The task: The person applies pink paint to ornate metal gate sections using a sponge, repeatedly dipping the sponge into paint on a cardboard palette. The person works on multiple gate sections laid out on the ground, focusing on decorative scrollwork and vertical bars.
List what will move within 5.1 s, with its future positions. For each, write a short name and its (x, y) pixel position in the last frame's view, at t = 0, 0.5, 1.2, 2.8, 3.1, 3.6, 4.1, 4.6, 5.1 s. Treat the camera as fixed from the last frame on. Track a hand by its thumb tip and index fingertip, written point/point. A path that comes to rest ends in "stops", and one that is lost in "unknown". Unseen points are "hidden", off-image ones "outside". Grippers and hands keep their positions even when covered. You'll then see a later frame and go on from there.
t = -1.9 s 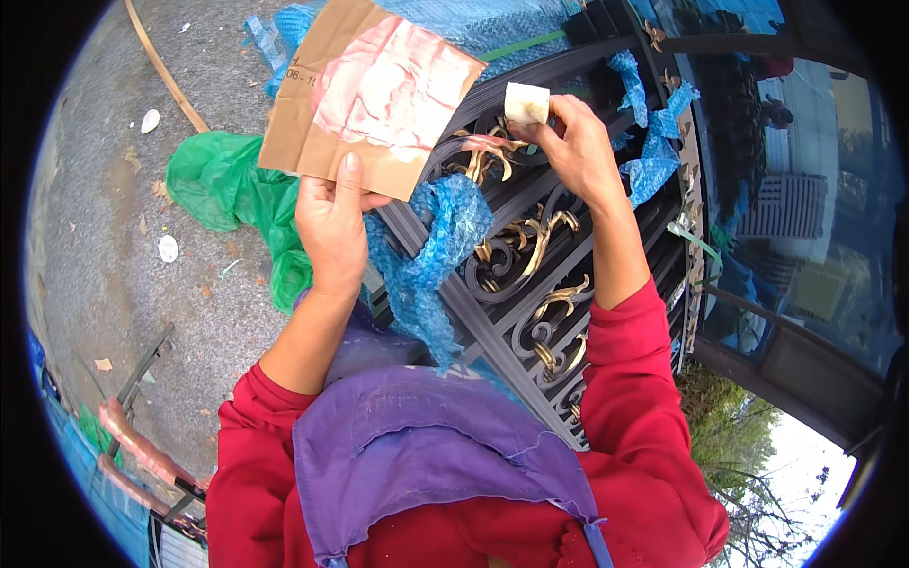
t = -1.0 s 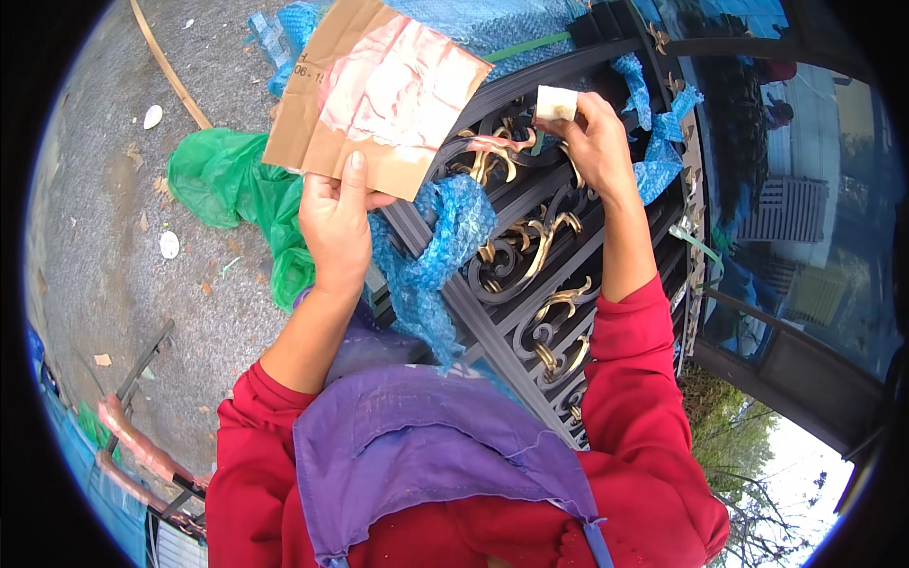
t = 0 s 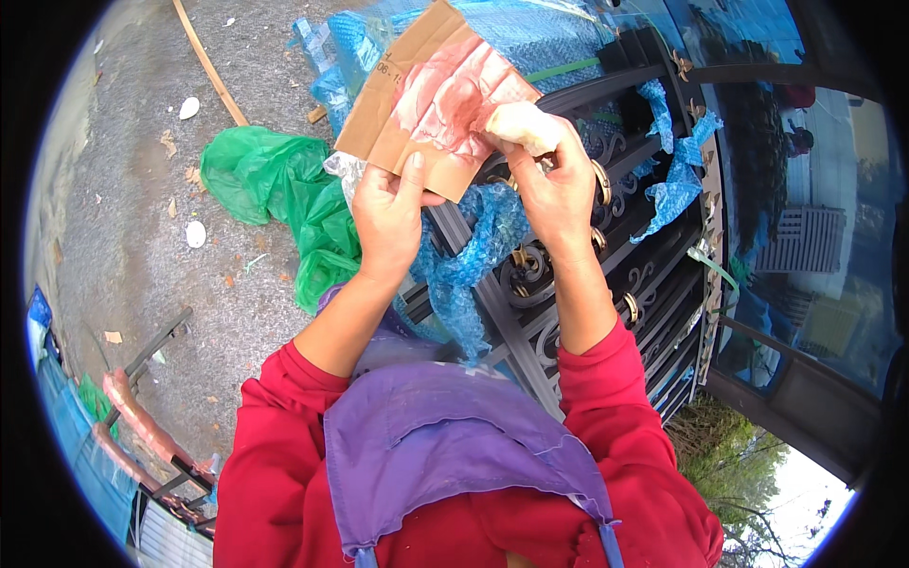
cardboard palette with pink paint: (436, 102) (447, 120) (432, 125) stops
pale yellow sponge: (520, 126) (527, 144) (580, 164) (545, 170) (539, 172) (566, 151) (542, 152) (583, 126) (582, 161)
left hand: (416, 157)/(414, 141) (431, 179)/(427, 154) (418, 175)/(418, 158) stops
right hand: (509, 144)/(519, 121) (514, 169)/(522, 141) (583, 173)/(582, 154) (567, 170)/(548, 154) (568, 163)/(549, 148) (573, 157)/(559, 139) (557, 155)/(548, 140) (582, 150)/(585, 137) (586, 161)/(574, 150)

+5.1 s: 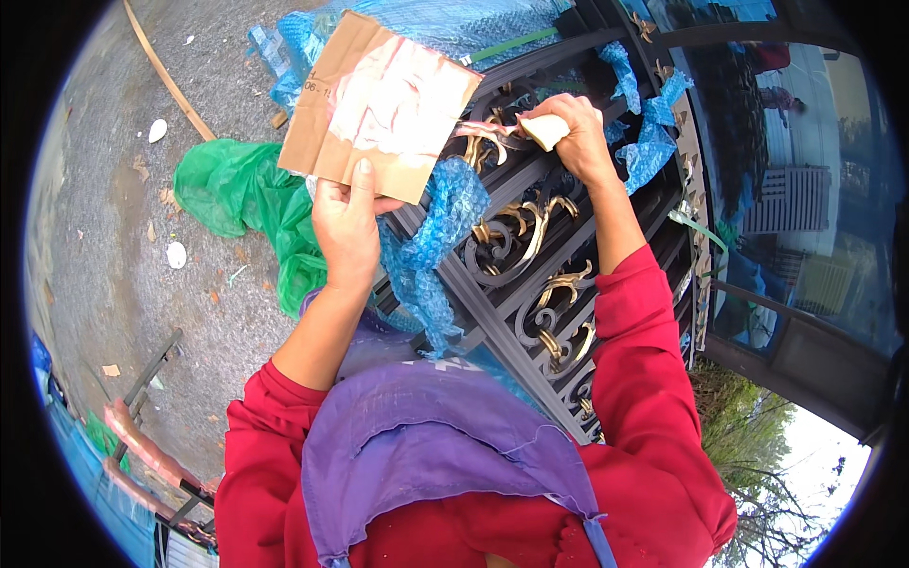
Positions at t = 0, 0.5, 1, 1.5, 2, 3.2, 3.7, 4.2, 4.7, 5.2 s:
cardboard palette with pink paint: (379, 109) (380, 110) (381, 110) (381, 108) (379, 108) (379, 110) (376, 107) (495, 138) (564, 246) (628, 319)
pale yellow sponge: (543, 129) (546, 122) (544, 111) (536, 124) (521, 128) (514, 153) (620, 248) (564, 352) (639, 542) (648, 471)
left hand: (364, 161)/(364, 146) (362, 162)/(360, 148) (363, 162)/(361, 148) (364, 160)/(365, 147) (365, 161)/(365, 147) (364, 160)/(362, 146) (353, 151)/(351, 141) (453, 187)/(448, 173) (527, 286)/(523, 270) (602, 339)/(598, 321)
right hand: (548, 129)/(533, 119) (547, 117)/(540, 107) (547, 118)/(534, 105) (550, 124)/(525, 112) (541, 124)/(517, 112) (539, 151)/(510, 137) (603, 251)/(614, 233) (552, 365)/(565, 341) (631, 529)/(645, 522) (610, 548)/(627, 545)

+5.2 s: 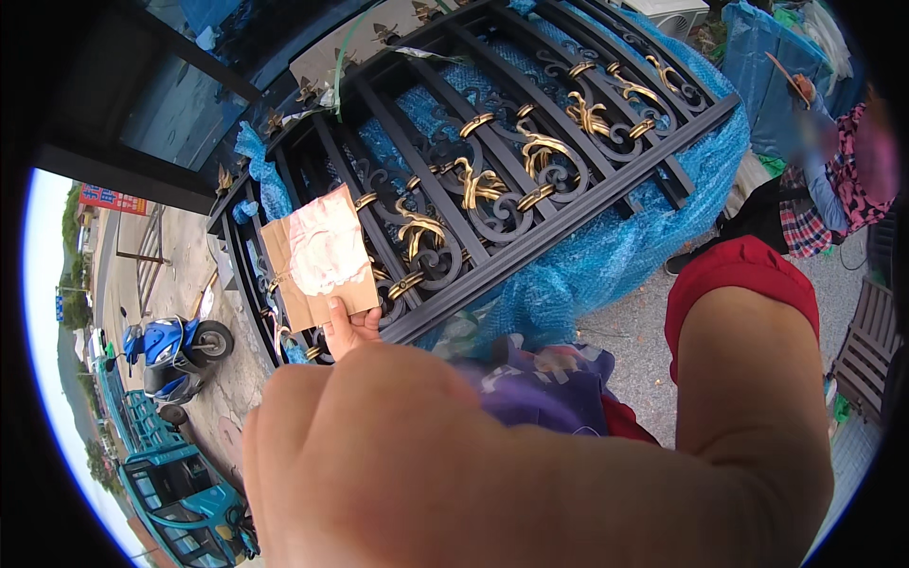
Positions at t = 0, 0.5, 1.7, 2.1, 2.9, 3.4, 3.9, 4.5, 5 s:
cardboard palette with pink paint: (321, 258) (308, 273) (293, 297) (249, 333) (245, 369) stops
pale yellow sponge: (355, 309) (363, 240) (317, 292) (291, 267) (254, 284) (261, 296) (259, 288) (253, 287) (244, 263)
left hand: (325, 301)/(327, 291) (314, 315)/(320, 302) (310, 336)/(313, 323) (268, 357)/(268, 348) (259, 385)/(260, 378) stops
right hand: (412, 452)/(376, 442) (360, 271)/(356, 240) (322, 311)/(317, 287) (296, 287)/(293, 263) (261, 282)/(256, 275) (264, 290)/(261, 283) (262, 285)/(259, 277) (255, 280)/(252, 276) (250, 270)/(249, 257)

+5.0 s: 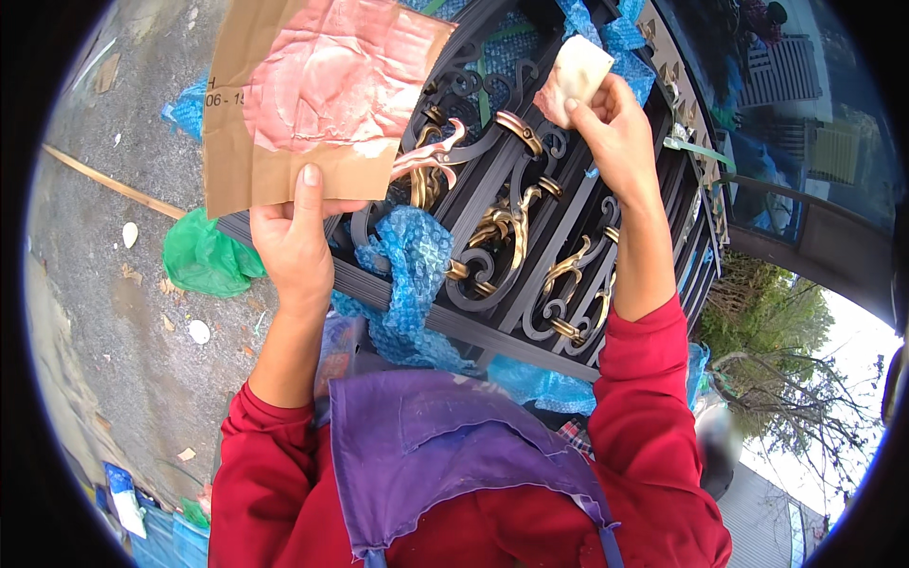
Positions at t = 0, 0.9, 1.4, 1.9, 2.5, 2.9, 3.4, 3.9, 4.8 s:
cardboard palette with pink paint: (320, 97) (322, 98) (323, 97) (320, 100) (317, 104) (288, 85) (285, 54) (281, 47) (292, 46)
pale yellow sponge: (574, 80) (577, 137) (559, 151) (577, 146) (571, 165) (559, 215) (567, 305) (557, 301) (555, 300)
right hand: (575, 107)/(579, 88) (563, 153)/(576, 138) (558, 164)/(566, 146) (572, 153)/(575, 141) (564, 171)/(572, 157) (553, 233)/(566, 202) (563, 318)/(574, 288) (548, 318)/(567, 284) (545, 317)/(564, 283)

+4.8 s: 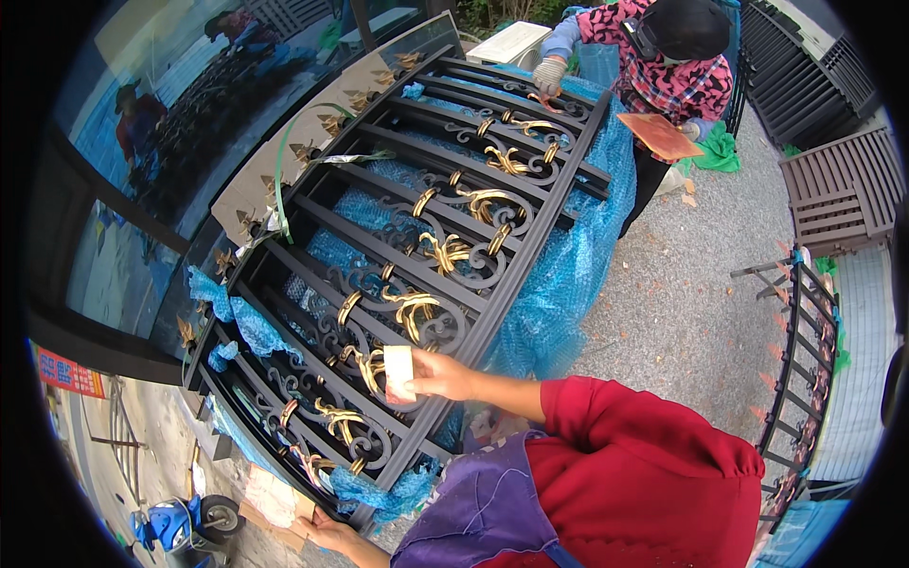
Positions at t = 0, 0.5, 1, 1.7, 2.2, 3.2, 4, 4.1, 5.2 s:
cardboard palette with pink paint: (277, 506) (278, 505) (284, 457) (297, 431) (297, 446) (297, 518) stops
pale yellow sponge: (399, 373) (402, 371) (393, 342) (314, 408) (328, 448) (273, 403) (280, 412) (283, 398) (289, 389)
left hand: (296, 519)/(297, 509) (297, 517)/(298, 508) (305, 481)/(301, 472) (331, 462)/(324, 453) (325, 474)/(322, 466) (319, 535)/(320, 530) stops
right hand: (408, 388)/(390, 359) (409, 385)/(392, 356) (397, 360)/(384, 343) (330, 422)/(318, 406) (336, 445)/(321, 436) (286, 409)/(283, 394) (282, 401)/(277, 401) (285, 390)/(278, 391) (293, 383)/(285, 383)

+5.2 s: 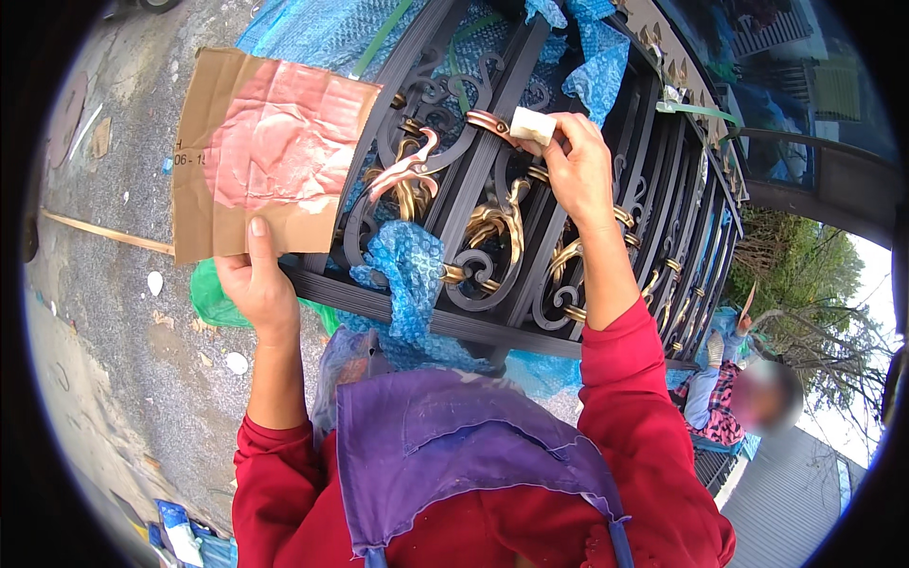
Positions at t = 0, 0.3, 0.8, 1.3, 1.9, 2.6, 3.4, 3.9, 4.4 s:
pale yellow sponge: (531, 128) (519, 134) (565, 132) (549, 147) (532, 141) (524, 132) (485, 91) (516, 108) (597, 131)
right hand: (547, 141)/(544, 126) (538, 147)/(534, 131) (563, 148)/(560, 131) (542, 148)/(544, 131) (533, 141)/(526, 125) (536, 141)/(520, 121) (510, 100)/(502, 87) (532, 121)/(530, 104) (595, 148)/(590, 143)

